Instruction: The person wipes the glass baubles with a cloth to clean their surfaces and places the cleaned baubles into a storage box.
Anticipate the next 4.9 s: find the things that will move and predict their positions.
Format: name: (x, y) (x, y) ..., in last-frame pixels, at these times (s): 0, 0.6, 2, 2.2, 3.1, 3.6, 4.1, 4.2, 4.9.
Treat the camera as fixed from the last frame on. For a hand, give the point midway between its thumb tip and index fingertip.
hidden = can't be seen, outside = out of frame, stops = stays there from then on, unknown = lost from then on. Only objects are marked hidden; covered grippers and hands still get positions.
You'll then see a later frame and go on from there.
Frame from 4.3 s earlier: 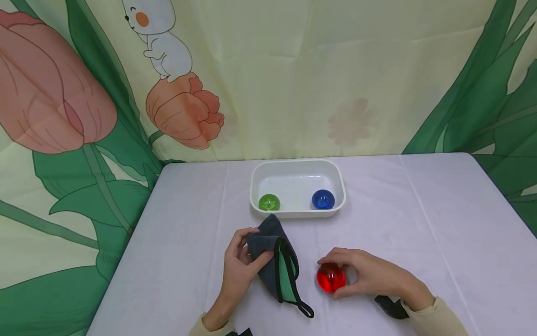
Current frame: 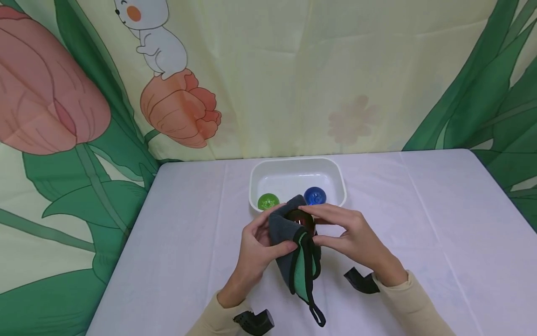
red glass bauble: (301, 221) (296, 218) (296, 217) (292, 213) (293, 214) (300, 218) (293, 213) stops

